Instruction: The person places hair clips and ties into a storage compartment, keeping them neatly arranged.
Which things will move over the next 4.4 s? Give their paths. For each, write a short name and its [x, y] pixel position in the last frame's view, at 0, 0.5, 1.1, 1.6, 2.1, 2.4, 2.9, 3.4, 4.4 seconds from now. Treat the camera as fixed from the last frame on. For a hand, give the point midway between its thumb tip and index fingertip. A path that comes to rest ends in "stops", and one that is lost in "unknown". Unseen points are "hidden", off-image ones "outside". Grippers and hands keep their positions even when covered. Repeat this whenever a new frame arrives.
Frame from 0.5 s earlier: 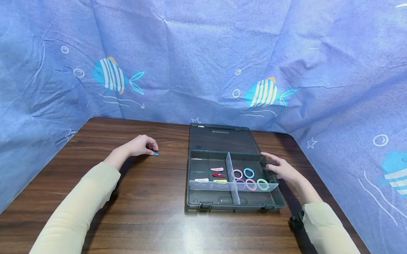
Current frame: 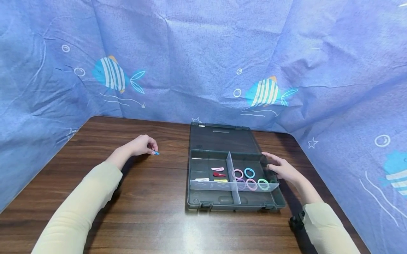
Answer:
blue hair clip: [156, 153] [157, 154] [160, 155] [167, 151] [176, 149] [184, 150] [197, 151] [207, 157] [203, 171]
left hand: [154, 153] [153, 154] [157, 155] [164, 151] [174, 150] [183, 150] [197, 152] [208, 158] [206, 172]

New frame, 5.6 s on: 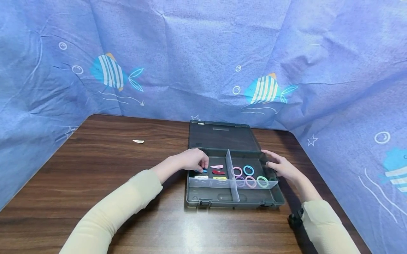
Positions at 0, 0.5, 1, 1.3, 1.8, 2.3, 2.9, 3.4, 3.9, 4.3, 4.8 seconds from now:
left hand: [204, 171] [204, 168] [196, 159] [187, 154] [170, 147] [153, 141] [143, 140] [141, 142] [142, 145] stops

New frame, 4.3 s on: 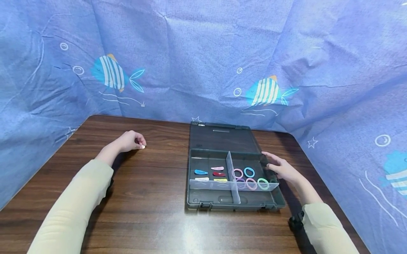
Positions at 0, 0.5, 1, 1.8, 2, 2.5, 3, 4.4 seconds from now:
white hair clip: [142, 147] [143, 146] [148, 145] [165, 143] [170, 143] [185, 149] [199, 156] [202, 168]
left hand: [142, 147] [144, 147] [150, 144] [167, 141] [173, 142] [189, 147] [203, 155] [206, 167]

